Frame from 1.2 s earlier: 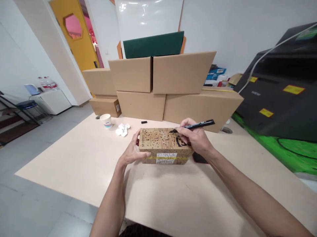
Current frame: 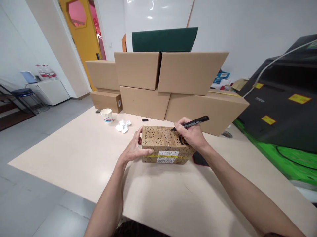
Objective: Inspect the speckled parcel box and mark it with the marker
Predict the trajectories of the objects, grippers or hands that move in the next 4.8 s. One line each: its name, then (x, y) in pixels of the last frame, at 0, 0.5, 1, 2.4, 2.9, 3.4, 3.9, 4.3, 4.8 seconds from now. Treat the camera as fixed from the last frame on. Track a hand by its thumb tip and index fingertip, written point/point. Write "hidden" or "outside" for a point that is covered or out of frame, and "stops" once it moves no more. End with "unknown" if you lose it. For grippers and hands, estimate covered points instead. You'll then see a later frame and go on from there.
black marker pen: (192, 123) (191, 123) (196, 126) (190, 122) (194, 122) (199, 121) (186, 120) (185, 125) (184, 129)
right hand: (174, 124)/(179, 130) (177, 127)/(181, 132) (178, 129)/(182, 134) (174, 123)/(180, 130) (181, 125)/(184, 130) (184, 123)/(187, 128) (170, 122)/(176, 128) (167, 127)/(173, 133) (166, 134)/(172, 139)

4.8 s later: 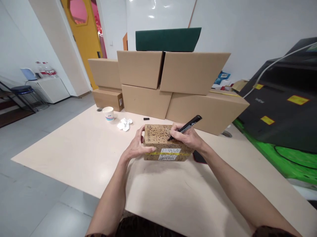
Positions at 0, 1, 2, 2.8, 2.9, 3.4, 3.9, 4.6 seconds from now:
speckled cardboard parcel box: (168, 142) (168, 142) (167, 142) (168, 142) (168, 142) (169, 142) (166, 139) (158, 138)
black marker pen: (186, 127) (204, 127) (226, 136) (229, 133) (231, 132) (240, 132) (191, 161) (189, 167)
black smartphone with red case: (199, 157) (199, 157) (199, 157) (199, 157) (199, 157) (199, 157) (199, 157) (200, 148)
left hand: (155, 150)/(148, 125) (155, 148)/(149, 125) (154, 147)/(147, 125) (154, 147)/(147, 125) (154, 147)/(147, 125) (154, 147)/(147, 124) (152, 145)/(145, 123) (137, 131)/(130, 118)
right hand: (168, 132)/(174, 137) (176, 128)/(180, 134) (185, 135)/(189, 141) (183, 134)/(189, 141) (183, 133)/(188, 139) (209, 124)/(209, 132) (185, 155)/(178, 153) (191, 147)/(202, 140)

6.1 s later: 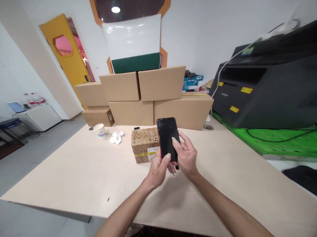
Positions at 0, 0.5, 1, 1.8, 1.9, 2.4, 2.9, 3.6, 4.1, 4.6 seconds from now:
black smartphone with red case: (168, 139) (157, 135) (146, 135) (152, 135) (152, 135) (154, 137) (182, 133) (188, 147) (185, 147) (188, 148)
left hand: (171, 153)/(172, 150) (168, 152)/(168, 150) (166, 152)/(167, 150) (166, 152)/(167, 149) (166, 152)/(167, 149) (166, 153)/(166, 152) (166, 154)/(170, 149) (168, 157)/(174, 155) (168, 158)/(173, 155) (129, 144)/(127, 137)
right hand: (173, 139)/(174, 131) (169, 139)/(171, 132) (167, 142)/(170, 133) (165, 143)/(169, 133) (165, 144)/(169, 133) (167, 144)/(171, 133) (190, 136)/(196, 132) (191, 146)/(197, 144) (185, 151)/(195, 147) (176, 156)/(177, 150)

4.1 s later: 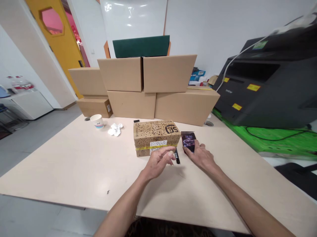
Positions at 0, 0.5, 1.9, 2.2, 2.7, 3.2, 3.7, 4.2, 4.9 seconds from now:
speckled cardboard parcel box: (157, 137) (157, 137) (150, 131) (151, 132) (147, 130) (155, 131) (148, 132) (146, 125) (161, 139)
left hand: (172, 153)/(176, 149) (131, 137)/(129, 130) (136, 138)/(134, 130) (126, 133)/(130, 130) (117, 132)/(122, 128) (129, 135)/(131, 133) (124, 132)/(122, 130) (130, 137)/(127, 126) (143, 139)/(142, 131)
right hand: (185, 146)/(194, 142) (176, 150)/(177, 145) (171, 131)/(164, 132) (179, 129)/(171, 130) (179, 135)/(170, 130) (170, 144)/(166, 132) (167, 137)/(164, 131) (166, 140)/(162, 136) (175, 141)/(163, 132)

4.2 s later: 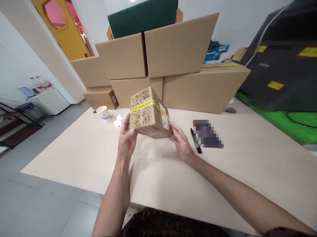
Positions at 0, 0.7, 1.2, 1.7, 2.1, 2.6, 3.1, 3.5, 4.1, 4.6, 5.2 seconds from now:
speckled cardboard parcel box: (150, 114) (166, 129) (164, 126) (164, 131) (158, 131) (160, 129) (163, 129) (158, 126) (158, 124) (160, 120) (162, 123)
left hand: (133, 127)/(129, 116) (146, 129)/(145, 121) (144, 127)/(148, 122) unknown
right hand: (174, 130)/(170, 125) (183, 131)/(171, 121) (182, 126)/(171, 118) (183, 125)/(173, 117) (189, 110)/(178, 111) unknown

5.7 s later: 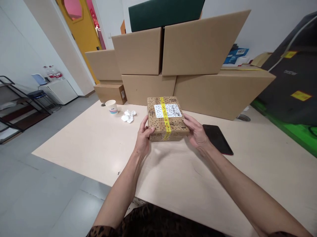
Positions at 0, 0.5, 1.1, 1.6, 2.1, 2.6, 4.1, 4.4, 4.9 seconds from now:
speckled cardboard parcel box: (167, 118) (163, 113) (174, 116) (174, 119) (181, 123) (189, 117) (174, 124) (184, 130) (174, 127)
left hand: (156, 127)/(149, 115) (159, 128)/(154, 113) (171, 140)/(161, 115) (162, 127)/(160, 119) (164, 129)/(163, 120) (170, 137)/(167, 121) (173, 143)/(142, 119) (169, 151)/(153, 117) (161, 148)/(145, 117)
right hand: (183, 120)/(180, 114) (180, 122)/(180, 119) (192, 112)/(182, 111) (193, 112)/(182, 113) (198, 129)/(188, 126) (212, 134)/(198, 127) (187, 150)/(185, 139) (201, 137)/(208, 126) (204, 137)/(197, 133)

